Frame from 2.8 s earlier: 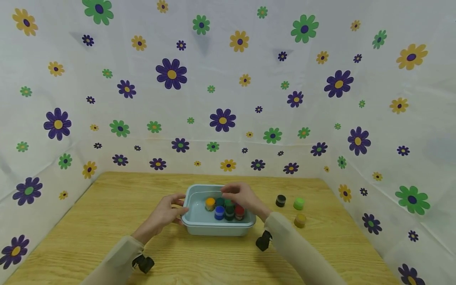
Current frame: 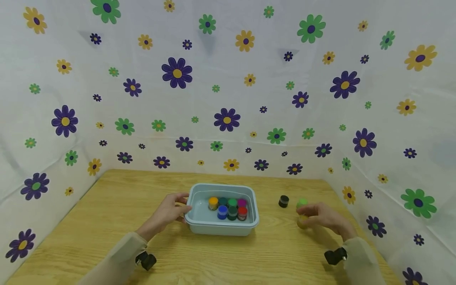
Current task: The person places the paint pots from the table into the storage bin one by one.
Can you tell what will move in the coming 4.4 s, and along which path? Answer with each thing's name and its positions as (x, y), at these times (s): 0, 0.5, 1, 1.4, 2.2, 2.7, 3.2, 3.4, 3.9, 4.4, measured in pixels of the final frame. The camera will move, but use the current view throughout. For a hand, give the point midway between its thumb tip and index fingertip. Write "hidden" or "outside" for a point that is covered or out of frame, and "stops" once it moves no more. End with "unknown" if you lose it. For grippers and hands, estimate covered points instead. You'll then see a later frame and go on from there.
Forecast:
mustard yellow paint pot: (302, 222) (303, 221) (290, 219) (277, 214) (260, 200) (242, 203) (225, 208) (221, 209) (217, 207) (212, 208)
right hand: (299, 214) (298, 218) (287, 213) (275, 210) (256, 197) (239, 201) (223, 205) (218, 206) (214, 204) (211, 204)

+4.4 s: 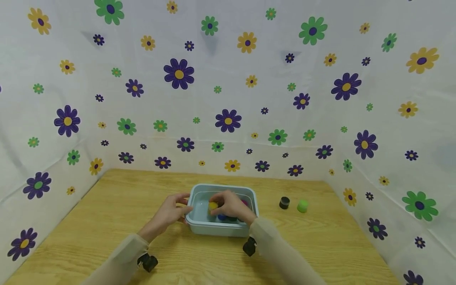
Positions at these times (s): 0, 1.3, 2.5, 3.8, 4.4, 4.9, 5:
black paint pot: (284, 203) (284, 203) (284, 203) (284, 203) (283, 203) (277, 207) (277, 208)
right hand: (211, 205) (213, 207) (245, 190) (281, 191) (278, 195) (275, 202) (274, 203)

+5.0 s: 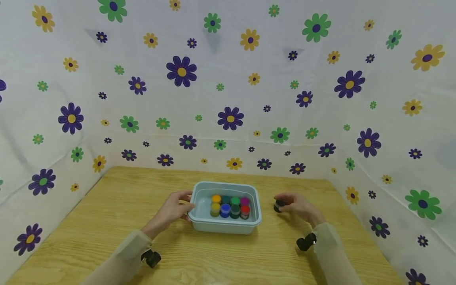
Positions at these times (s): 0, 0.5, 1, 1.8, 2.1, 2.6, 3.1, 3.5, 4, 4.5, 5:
black paint pot: (279, 206) (276, 206) (273, 202) (262, 194) (255, 194) (240, 194) (229, 197) (222, 200) (210, 204) (206, 205) (206, 206)
right hand: (276, 201) (275, 202) (272, 198) (261, 191) (253, 190) (239, 192) (228, 195) (221, 197) (209, 200) (206, 202) (206, 202)

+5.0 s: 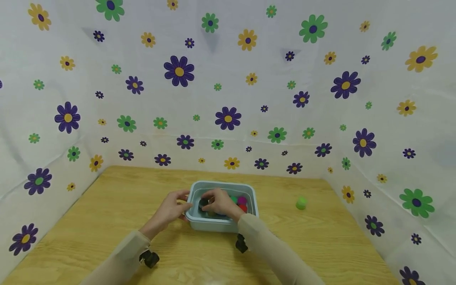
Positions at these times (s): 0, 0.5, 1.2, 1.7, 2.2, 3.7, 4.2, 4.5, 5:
lime green paint pot: (301, 203) (301, 203) (301, 203) (301, 203) (301, 203) (301, 203) (300, 205) (297, 206) (290, 206)
right hand: (204, 202) (205, 203) (206, 201) (221, 195) (245, 186) (296, 193) (296, 198) (293, 201) (287, 200)

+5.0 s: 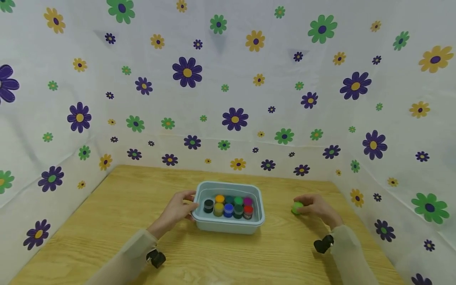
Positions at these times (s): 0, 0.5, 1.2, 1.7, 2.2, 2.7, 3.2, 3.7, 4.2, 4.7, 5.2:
lime green paint pot: (297, 208) (289, 205) (272, 200) (270, 195) (260, 193) (242, 193) (228, 200) (220, 204) (212, 206) stops
right hand: (294, 202) (288, 199) (269, 195) (267, 191) (257, 190) (240, 191) (227, 197) (219, 201) (212, 204) stops

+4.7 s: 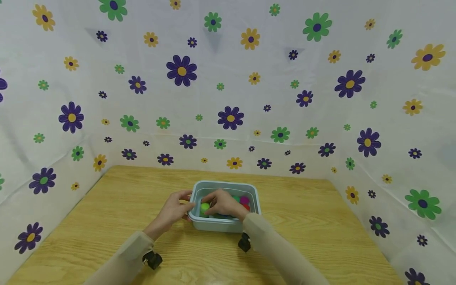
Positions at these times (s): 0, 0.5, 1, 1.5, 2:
right hand: (205, 207) (206, 205) (206, 204) (209, 202) (220, 194)

